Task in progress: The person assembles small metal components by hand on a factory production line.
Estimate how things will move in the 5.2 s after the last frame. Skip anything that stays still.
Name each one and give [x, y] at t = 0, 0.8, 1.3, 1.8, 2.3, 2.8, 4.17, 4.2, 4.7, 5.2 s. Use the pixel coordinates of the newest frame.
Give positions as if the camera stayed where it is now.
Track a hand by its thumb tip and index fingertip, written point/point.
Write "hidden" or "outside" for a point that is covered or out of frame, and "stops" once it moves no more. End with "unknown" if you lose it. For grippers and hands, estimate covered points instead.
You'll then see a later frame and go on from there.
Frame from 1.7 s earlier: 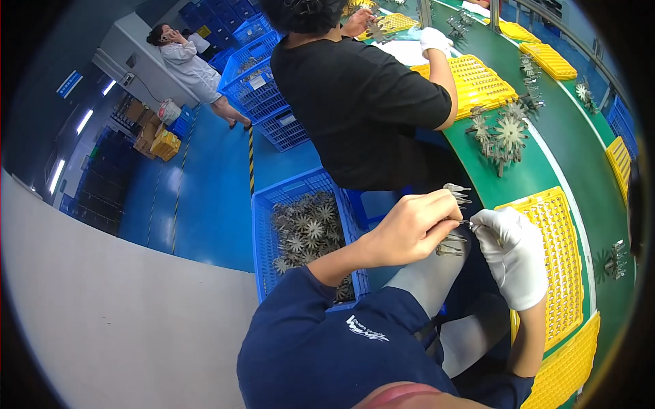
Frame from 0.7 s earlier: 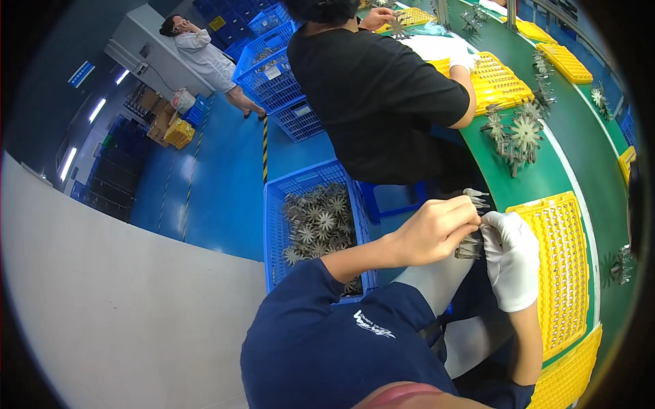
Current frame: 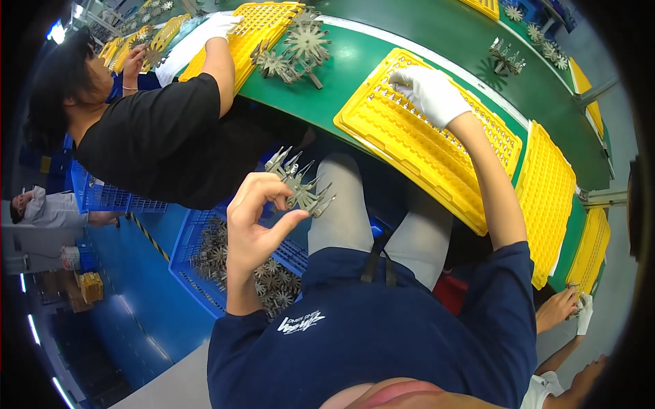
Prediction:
star-shaped metal clip fixture: [297, 186] [289, 187] [281, 188] [282, 196] [276, 194] [276, 196] [326, 189] [333, 191] [360, 195] [357, 190]
small shiny metal part: hidden hidden hidden hidden [370, 90] [360, 93] [362, 176] [366, 180] [382, 197] [369, 201]
left hand: [298, 210]/[286, 194] [285, 193]/[281, 185] [279, 190]/[277, 182] [281, 194]/[279, 186] [263, 198]/[260, 192] [264, 199]/[260, 193] [314, 192]/[317, 181] [322, 193]/[325, 182] [350, 201]/[360, 190] [353, 209]/[361, 195]
right hand: [393, 89]/[391, 83] [375, 97]/[369, 94] [376, 98]/[365, 95] [377, 97]/[368, 95] [375, 95]/[372, 89] [368, 98]/[363, 92] [371, 178]/[369, 166] [377, 184]/[375, 171] [396, 198]/[393, 189] [383, 204]/[381, 198]

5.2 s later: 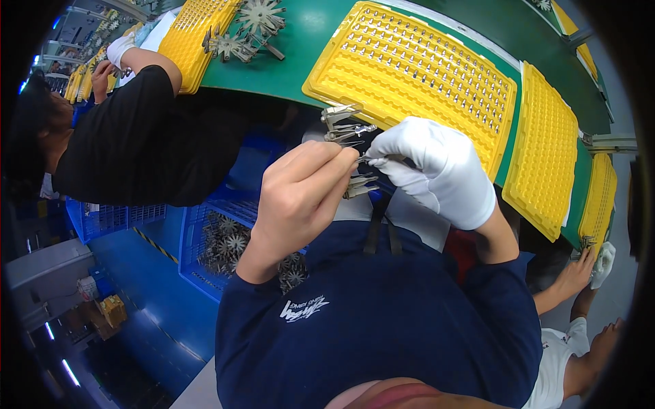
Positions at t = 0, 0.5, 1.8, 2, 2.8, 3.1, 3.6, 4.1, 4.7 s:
star-shaped metal clip fixture: [349, 149] [377, 188] [464, 201] [469, 202] [416, 166] [396, 139] [392, 118] [391, 122] [396, 121]
left hand: [349, 172]/[354, 155] [358, 190]/[367, 177] [457, 194]/[467, 197] [464, 191]/[474, 195] [423, 157]/[433, 150] [389, 142]/[395, 120] [394, 146]/[397, 123] [384, 142]/[388, 122] [392, 140]/[396, 121]
right hand: [381, 161]/[378, 154] [439, 164]/[442, 154] [480, 126]/[478, 122] [484, 126]/[483, 122] [520, 133]/[518, 130] [486, 128]/[484, 119] [428, 140]/[423, 122] [418, 139]/[418, 123] [421, 141]/[420, 119]

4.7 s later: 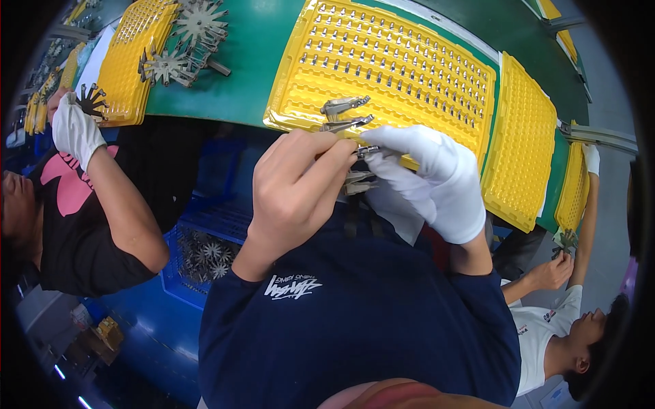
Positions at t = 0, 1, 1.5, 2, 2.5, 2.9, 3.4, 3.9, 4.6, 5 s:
star-shaped metal clip fixture: [348, 143] [365, 197] [360, 190] [352, 174] [369, 171] [370, 166] [368, 168] [369, 165] [348, 177] [341, 171]
small shiny metal part: hidden hidden hidden [477, 126] [394, 180] [387, 183] [380, 184] [383, 181] hidden hidden
left hand: [344, 163]/[347, 145] [353, 238]/[343, 204] [341, 212]/[348, 196] [345, 187]/[350, 171] [367, 192]/[371, 175] [367, 190]/[376, 177] [362, 192]/[372, 176] [366, 191]/[375, 174] [340, 202]/[330, 183] [339, 200]/[342, 181]
right hand: [377, 163]/[376, 141] [488, 129]/[487, 120] [479, 128]/[473, 123] [480, 140]/[479, 132] [403, 186]/[403, 174] [398, 187]/[399, 179] [386, 190]/[388, 174] [391, 187]/[393, 172] [484, 135]/[480, 123] [473, 127]/[465, 120]

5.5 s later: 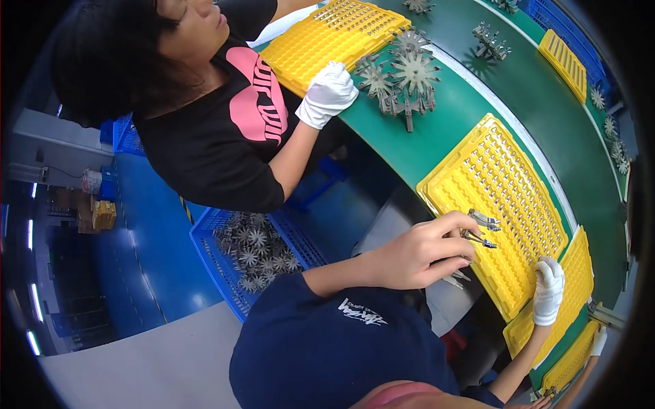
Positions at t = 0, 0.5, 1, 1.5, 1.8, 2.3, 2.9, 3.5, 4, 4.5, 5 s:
star-shaped metal clip fixture: [469, 243] [466, 243] [458, 246] [452, 242] [459, 245] [460, 242] [459, 240] [459, 241] [453, 244] [446, 256] [445, 256]
small shiny metal part: hidden [520, 272] [495, 274] [471, 255] [473, 256] [466, 255] [461, 255] hidden hidden hidden hidden
small shiny metal part: hidden hidden hidden hidden hidden hidden hidden hidden [524, 254] [496, 266] [455, 261]
left hand: [461, 268]/[469, 259] [459, 256]/[467, 245] [457, 256]/[461, 246] [446, 250]/[455, 243] [450, 253]/[460, 245] [451, 255]/[461, 246] [447, 256]/[460, 248] [441, 253]/[450, 239] [440, 255]/[452, 244] [436, 251]/[444, 245] [437, 253]/[445, 249]
right hand: [538, 272]/[539, 267] [520, 279]/[523, 276] [496, 271]/[499, 275] [476, 260]/[479, 253] [477, 262]/[482, 258] [472, 261]/[478, 253] [461, 261]/[472, 249] [530, 272]/[532, 262] [528, 263]/[525, 257] [499, 268]/[501, 264] [460, 266]/[464, 259]

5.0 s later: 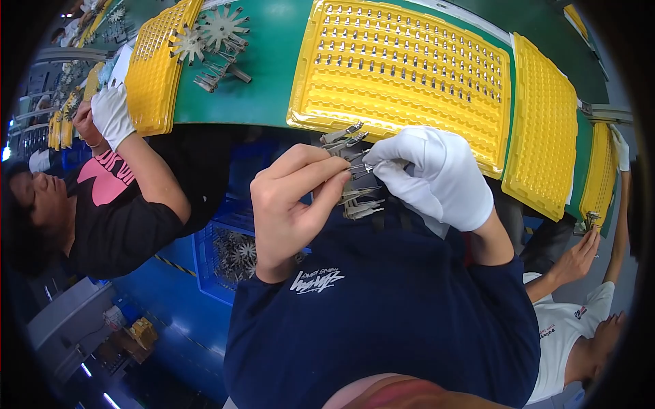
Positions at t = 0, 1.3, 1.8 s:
star-shaped metal clip fixture: [352, 172] [320, 145] [337, 141]
left hand: [341, 175]/[344, 166] [298, 154]/[290, 133] [353, 165]/[347, 144]
right hand: [379, 169]/[376, 160] [485, 105]/[477, 96] [480, 95]/[473, 91]

